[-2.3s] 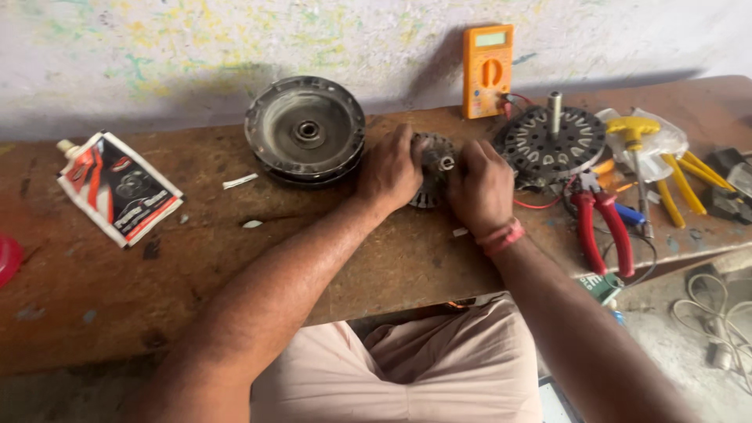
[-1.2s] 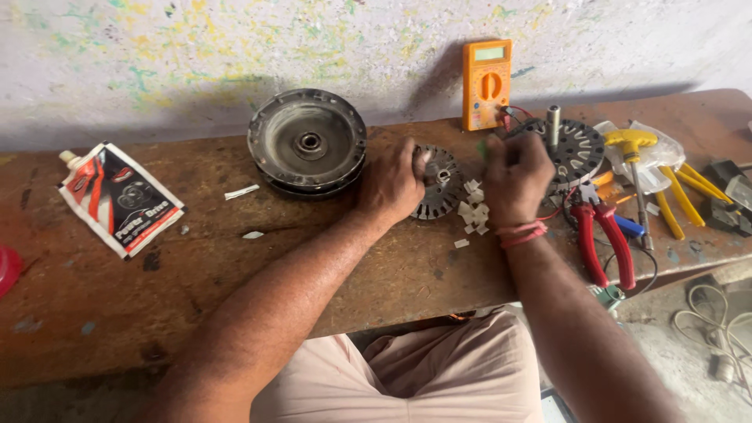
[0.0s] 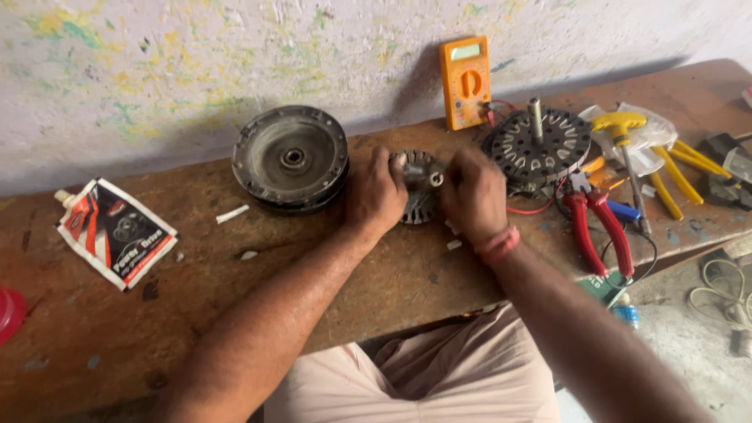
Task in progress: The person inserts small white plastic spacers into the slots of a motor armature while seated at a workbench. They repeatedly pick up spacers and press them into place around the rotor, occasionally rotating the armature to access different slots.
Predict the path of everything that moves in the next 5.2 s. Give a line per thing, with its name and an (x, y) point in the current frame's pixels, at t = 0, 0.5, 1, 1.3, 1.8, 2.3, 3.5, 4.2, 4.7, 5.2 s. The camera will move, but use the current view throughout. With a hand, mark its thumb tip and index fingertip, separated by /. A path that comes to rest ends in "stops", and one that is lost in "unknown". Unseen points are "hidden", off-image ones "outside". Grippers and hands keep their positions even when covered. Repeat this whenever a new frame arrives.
right hand: (443, 172)/(452, 174) (441, 175)/(445, 174) (439, 169)/(449, 171) (439, 170)/(447, 172) (433, 180)/(438, 173) (442, 172)/(452, 173) (433, 178)/(437, 170) (434, 184)/(444, 182) stops

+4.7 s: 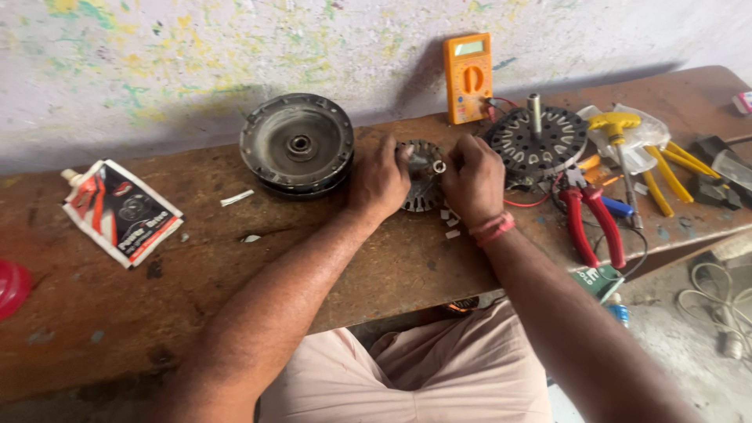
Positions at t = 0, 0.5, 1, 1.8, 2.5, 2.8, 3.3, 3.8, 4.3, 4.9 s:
green sandpaper strip: hidden hidden hidden hidden hidden hidden (468, 149) (461, 177) (459, 171) (456, 165)
left hand: (411, 150)/(400, 145) (415, 149)/(403, 148) (413, 149)/(401, 146) (417, 149)/(406, 142) (414, 148)/(403, 137) (413, 148)/(401, 140) (417, 163)/(412, 130) (417, 152)/(399, 136) (410, 148)/(403, 154) (417, 148)/(406, 155)
right hand: (448, 164)/(460, 166) (444, 168)/(459, 170) (447, 165)/(459, 162) (447, 169)/(456, 165) (457, 163)/(464, 164) (453, 166)/(460, 166) (478, 141)/(490, 151) (445, 177)/(454, 167) (447, 175)/(455, 170) (460, 157)/(474, 161)

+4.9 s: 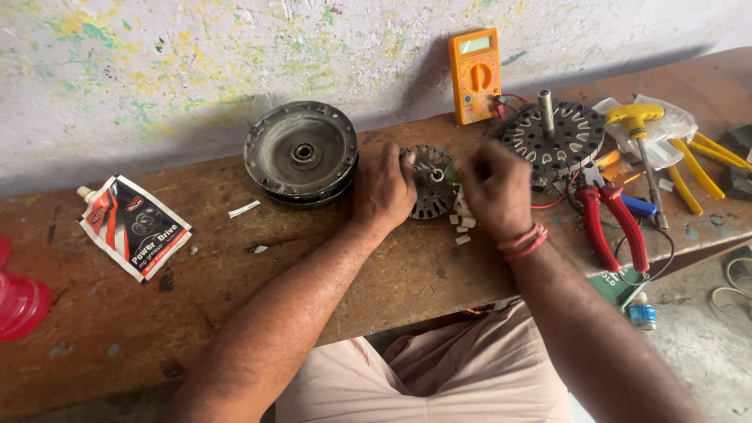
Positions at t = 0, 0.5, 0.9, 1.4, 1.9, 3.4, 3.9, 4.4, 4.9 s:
green sandpaper strip: (451, 173) (458, 162) hidden hidden hidden hidden (459, 150) (443, 165) hidden
left hand: (411, 156)/(401, 163) (411, 157)/(402, 164) (411, 157)/(401, 165) (404, 162)/(393, 154) (411, 157)/(398, 151) (401, 155)/(392, 153) (403, 163)/(394, 135) (391, 151)/(369, 134) (402, 159)/(393, 161)
right hand: (455, 164)/(469, 168) (469, 160)/(477, 161) (441, 191)/(455, 183) (441, 173)/(447, 170) (448, 175)/(452, 172) (442, 174)/(441, 162) (469, 154)/(473, 144) (448, 167)/(454, 163) (434, 180)/(451, 171)

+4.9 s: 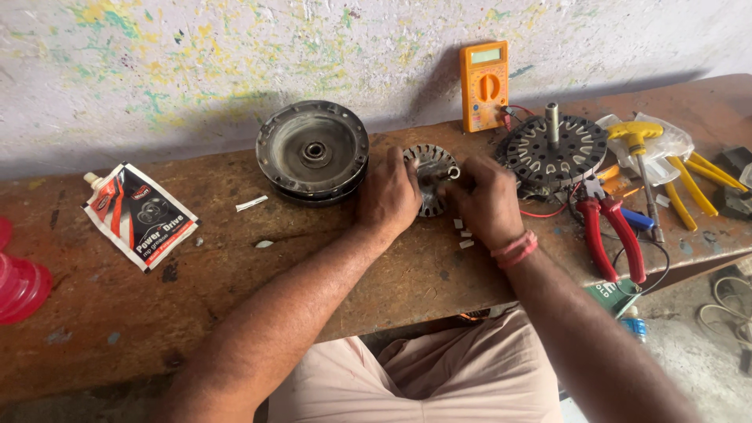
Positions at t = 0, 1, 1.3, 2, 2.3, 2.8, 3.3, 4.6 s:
slotted metal motor armature with shaft: (431, 180) (433, 182) (432, 184) (429, 184) (423, 175) (413, 174) (408, 183) (405, 166)
green sandpaper strip: hidden hidden hidden (483, 148) (488, 158) (474, 154) (430, 186) hidden
left hand: (413, 160)/(404, 161) (416, 164)/(406, 148) (417, 163)/(407, 150) (424, 164)/(414, 155) (430, 166)/(421, 152) (433, 170)/(419, 139) (429, 169)/(422, 142) (402, 218)/(427, 133)
right hand: (445, 182)/(462, 174) (455, 173)/(464, 171) (451, 180)/(456, 174) (485, 147)/(498, 145) (504, 155)/(495, 144) (480, 177)/(482, 143) (428, 212)/(437, 174) (427, 175)/(408, 165)

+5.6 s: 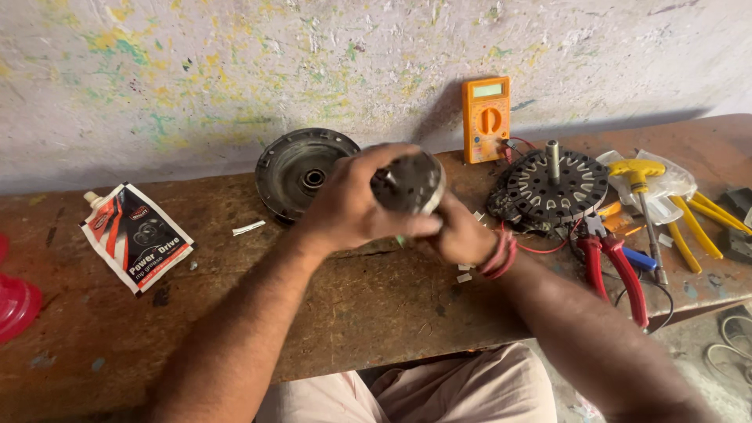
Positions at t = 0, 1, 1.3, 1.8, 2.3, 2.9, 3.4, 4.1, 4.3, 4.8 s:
slotted metal motor armature with shaft: (409, 186) (415, 198) (416, 176) (419, 170) (400, 192) (404, 186) (407, 192) (383, 156) (387, 159) (416, 182)
green sandpaper strip: (402, 240) (420, 243) hidden hidden hidden (414, 238) (421, 238) (448, 167) (436, 173) hidden
left hand: (432, 230)/(425, 172) (409, 198)/(429, 160) (412, 166)/(380, 159) (408, 171)/(376, 160) (405, 153)/(391, 152) (405, 234)/(406, 142) (398, 244)/(414, 136) (395, 168)/(372, 133) (398, 177)/(374, 134) (439, 228)/(408, 142)
right hand: (420, 229)/(404, 212) (422, 227)/(414, 225) (425, 208)/(418, 198) (422, 203)/(412, 190) (411, 222)/(399, 209) (417, 212)/(408, 205) (426, 220)/(411, 224) (450, 170)/(442, 151) (439, 181)/(430, 158) (407, 226)/(401, 195)

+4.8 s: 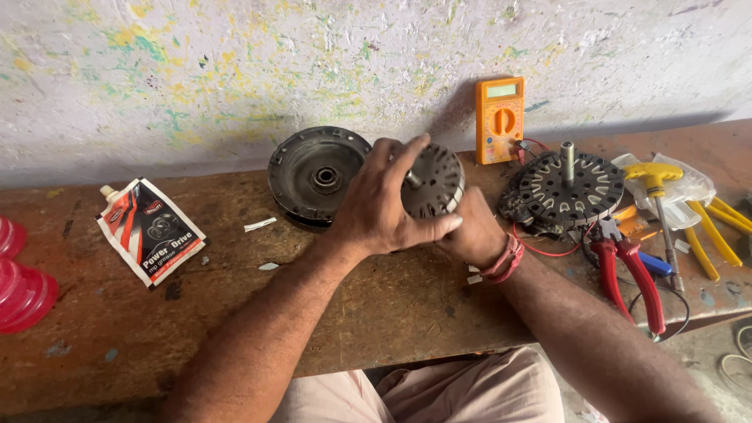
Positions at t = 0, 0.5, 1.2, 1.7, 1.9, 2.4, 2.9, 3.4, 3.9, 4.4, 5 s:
slotted metal motor armature with shaft: (430, 183) (434, 176) (447, 177) (439, 185) (425, 201) (426, 201) (419, 186) (421, 187) (422, 197) (429, 184) (438, 181)
green sandpaper strip: hidden hidden hidden hidden hidden hidden (456, 216) (427, 225) (416, 238) hidden hidden
left hand: (453, 230)/(423, 142) (467, 211)/(419, 141) (437, 183)/(405, 175) (432, 188)/(404, 170) (436, 197)/(425, 142) (436, 189)/(415, 137) (410, 167)/(422, 154) (412, 166)/(414, 153) (418, 182)/(419, 159) (422, 181)/(389, 164) (431, 182)/(403, 169)
right hand: (419, 227)/(413, 196) (424, 224)/(417, 198) (451, 208)/(436, 184) (448, 215)/(432, 189) (444, 223)/(427, 199) (443, 225)/(421, 195) (454, 196)/(426, 196) (432, 209)/(420, 202) (440, 217)/(425, 206) (431, 213)/(422, 194) (441, 213)/(428, 189)

